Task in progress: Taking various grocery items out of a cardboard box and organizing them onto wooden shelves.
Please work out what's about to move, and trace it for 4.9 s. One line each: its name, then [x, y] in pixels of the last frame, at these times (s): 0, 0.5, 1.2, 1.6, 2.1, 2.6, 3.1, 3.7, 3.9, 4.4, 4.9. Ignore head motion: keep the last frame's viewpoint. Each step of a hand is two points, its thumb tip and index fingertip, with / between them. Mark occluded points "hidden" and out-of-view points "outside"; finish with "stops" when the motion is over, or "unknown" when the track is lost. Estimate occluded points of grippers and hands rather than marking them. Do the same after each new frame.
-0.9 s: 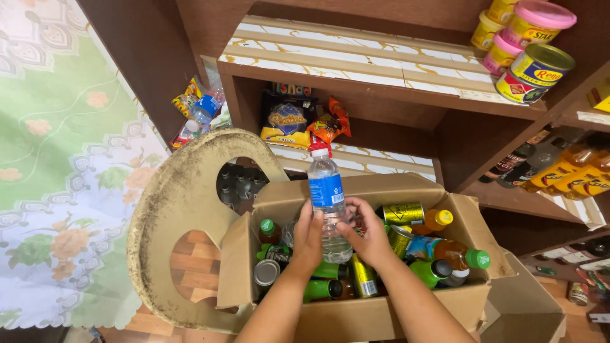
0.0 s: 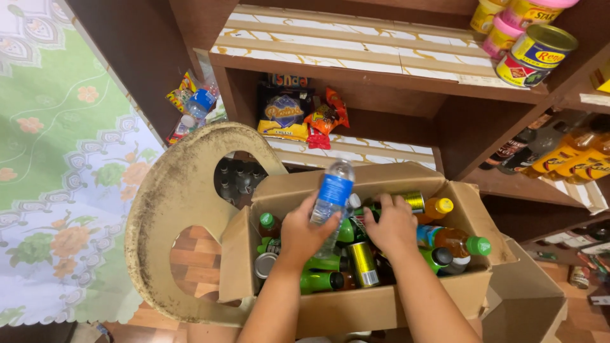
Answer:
clear water bottle with blue label: [330, 206] [317, 210] [310, 222] stops
gold tin can: hidden hidden [382, 221] [382, 222] [362, 232] [374, 225] [356, 215] stops
left hand: [335, 211]/[320, 188] [332, 227]/[332, 188] [365, 235]/[358, 199] [366, 237]/[357, 199] [356, 229]/[346, 195] [367, 246]/[354, 196] [361, 244]/[342, 189] stops
right hand: [364, 210]/[376, 197] [381, 233]/[387, 205] [378, 233]/[410, 219] [376, 238]/[409, 222] [360, 252]/[382, 221] [384, 233]/[382, 205] [378, 228]/[369, 205] [369, 234]/[373, 215] [376, 229]/[372, 214] [382, 225]/[369, 214] [370, 232]/[364, 211]

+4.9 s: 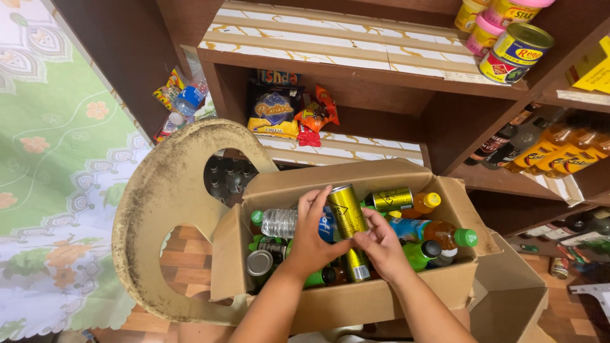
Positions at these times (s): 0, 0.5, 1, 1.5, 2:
gold tin can: [348, 211] [347, 209] [349, 207] [418, 117] [457, 6]
left hand: [354, 240]/[329, 187] [351, 238]/[330, 185] [350, 242]/[327, 194] [423, 144]/[409, 104] [455, 27]/outside
right hand: [361, 232]/[355, 211] [365, 227]/[352, 209] [362, 226]/[353, 206] [424, 157]/[434, 122] [457, 88]/[470, 48]

